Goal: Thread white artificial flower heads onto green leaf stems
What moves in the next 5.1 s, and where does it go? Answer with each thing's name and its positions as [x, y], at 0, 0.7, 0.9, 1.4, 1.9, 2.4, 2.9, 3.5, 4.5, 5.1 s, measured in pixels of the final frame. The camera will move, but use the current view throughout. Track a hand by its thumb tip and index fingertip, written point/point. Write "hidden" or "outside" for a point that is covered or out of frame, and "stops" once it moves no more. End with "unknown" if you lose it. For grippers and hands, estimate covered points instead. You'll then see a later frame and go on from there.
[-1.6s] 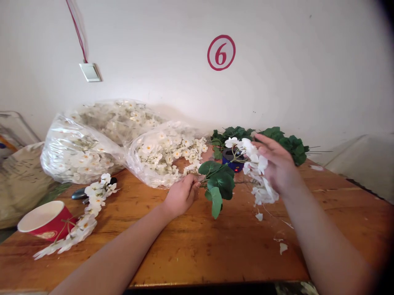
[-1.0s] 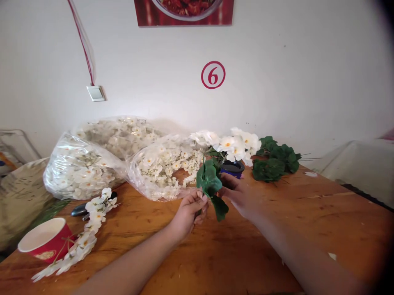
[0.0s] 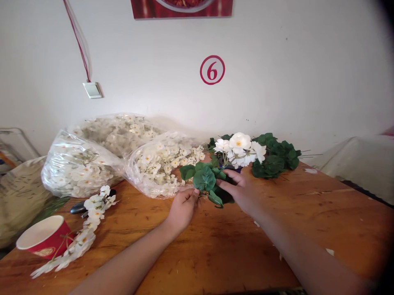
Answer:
green leaf stem with white flowers: [215, 173] [212, 184] [212, 185] [212, 181] [214, 182] [212, 184] [212, 184] [207, 213] [205, 214] [206, 217]
white artificial flower sprig: hidden hidden hidden hidden hidden hidden hidden [189, 179] [190, 187] [195, 191]
left hand: [200, 189]/[200, 204] [200, 193]/[198, 180] [194, 195]/[196, 182] [183, 186]/[196, 202] [213, 203]/[206, 192] [205, 197]/[199, 199] [205, 194]/[196, 197] [208, 209]/[207, 210] [205, 199]/[205, 190] [201, 194]/[207, 186]
right hand: [216, 180]/[214, 176] [212, 183]/[210, 189] [213, 182]/[213, 188] [216, 181]/[216, 185] [216, 184]/[214, 184] [215, 185]/[213, 186] [211, 187]/[212, 189] [206, 188]/[208, 199] [207, 196]/[208, 199] [207, 206]/[199, 171]

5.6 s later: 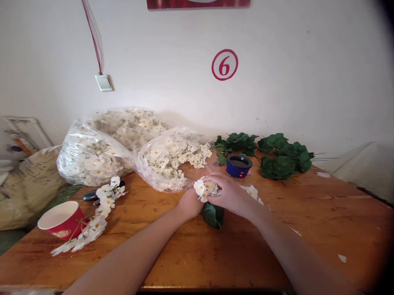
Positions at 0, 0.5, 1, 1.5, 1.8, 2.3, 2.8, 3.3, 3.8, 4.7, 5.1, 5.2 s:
green leaf stem with white flowers: [214, 213] [214, 212] [213, 212] [215, 211] [220, 203] [218, 204] [215, 213] [214, 212] [215, 212] [218, 205] stops
white artificial flower sprig: [205, 188] [201, 187] [205, 190] [204, 187] [238, 152] [221, 161] [208, 188] [205, 190] [207, 187] [237, 147] [235, 151] [233, 152]
left hand: [210, 194]/[215, 190] [215, 201]/[214, 191] [210, 194]/[212, 192] [210, 194]/[211, 198] [215, 196]/[210, 201] [216, 199]/[211, 196] [217, 201]/[216, 192] [210, 193]/[212, 197] [211, 196]/[214, 192] [216, 201]/[211, 205] stops
right hand: [212, 196]/[200, 182] [206, 190]/[205, 190] [207, 195]/[200, 181] [210, 185]/[205, 190] [233, 148]/[236, 150] [221, 162]/[225, 161] [207, 190]/[210, 190] [205, 191]/[207, 192] [206, 192]/[210, 189] [235, 148]/[239, 148] [234, 152]/[234, 151] [233, 153]/[233, 153]

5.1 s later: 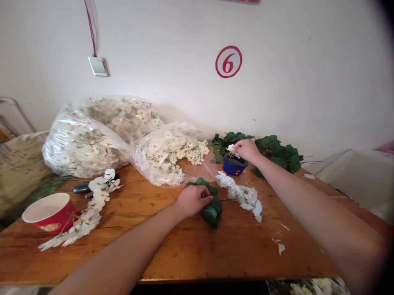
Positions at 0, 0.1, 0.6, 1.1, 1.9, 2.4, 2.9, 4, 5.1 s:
green leaf stem with white flowers: [216, 201] [216, 201] [216, 201] [216, 201] [215, 197] [216, 196] [216, 196] [217, 197] [214, 172]
white artificial flower sprig: [233, 150] [232, 151] [235, 148] [245, 136] [225, 175] [225, 174] [226, 175] [228, 183] hidden
left hand: [213, 198]/[208, 201] [212, 198]/[208, 200] [213, 198]/[208, 200] [208, 199]/[205, 201] [210, 193]/[207, 196] [209, 191]/[207, 196] [210, 192]/[207, 195] [211, 194]/[208, 199] [205, 175]/[201, 177]
right hand: [232, 151]/[232, 150] [231, 152]/[231, 151] [235, 148]/[235, 148] [241, 135]/[245, 135] [225, 176]/[227, 178] [226, 175]/[229, 176] [227, 175]/[229, 175] [224, 191]/[224, 188] [242, 177]/[244, 173]

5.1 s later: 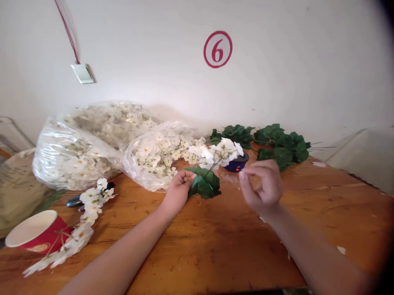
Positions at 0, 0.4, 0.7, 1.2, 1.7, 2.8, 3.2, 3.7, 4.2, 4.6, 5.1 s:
green leaf stem with white flowers: [208, 174] [203, 173] [215, 179] [210, 175] [209, 177] [219, 187] [216, 188] [209, 186] [209, 181] [207, 174] [203, 171]
left hand: [198, 177]/[195, 179] [201, 184]/[195, 177] [206, 193]/[199, 180] [197, 180]/[193, 172] [199, 179]/[197, 176] [204, 191]/[204, 185] [205, 189]/[203, 184] [195, 184]/[195, 187] [196, 181]/[188, 174] [192, 179]/[181, 180] [196, 190]/[184, 195]
right hand: [238, 177]/[239, 172] [214, 183]/[203, 182] [221, 175]/[214, 169] [215, 183]/[211, 179] [223, 175]/[218, 171] [214, 180]/[215, 185] [216, 179]/[214, 183] [213, 183]/[211, 186] [219, 180]/[216, 168] [214, 197]/[222, 182] [209, 213]/[205, 194]

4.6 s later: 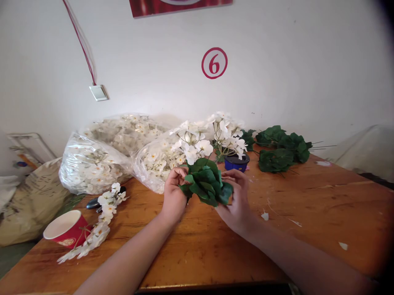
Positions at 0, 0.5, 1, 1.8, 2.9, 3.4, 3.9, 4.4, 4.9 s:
green leaf stem with white flowers: [207, 174] [203, 171] [200, 173] [211, 179] [216, 194] [216, 209] [214, 210] [216, 208] [208, 205]
white artificial flower sprig: hidden hidden hidden hidden hidden hidden hidden [197, 151] [194, 178]
left hand: [194, 179]/[184, 180] [197, 187]/[188, 192] [195, 181]/[191, 188] [197, 180]/[199, 182] [204, 200]/[205, 206] [204, 213]/[211, 216] [205, 209]/[211, 213] [213, 204]/[212, 207] [202, 184]/[203, 176]
right hand: [215, 195]/[220, 180] [210, 208]/[205, 190] [216, 207]/[209, 209] [214, 191]/[218, 194] [209, 194]/[211, 201] [208, 201]/[215, 207] unknown

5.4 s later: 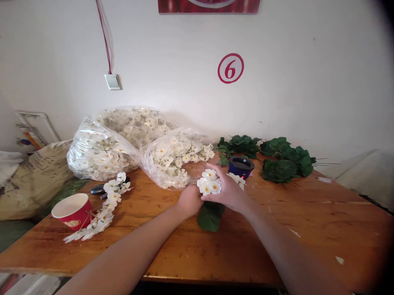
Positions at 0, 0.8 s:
white artificial flower sprig: [209, 183] [217, 180]
left hand: [208, 194]/[214, 188] [214, 194]/[210, 200]
right hand: [205, 198]/[207, 165] [222, 174]/[225, 178]

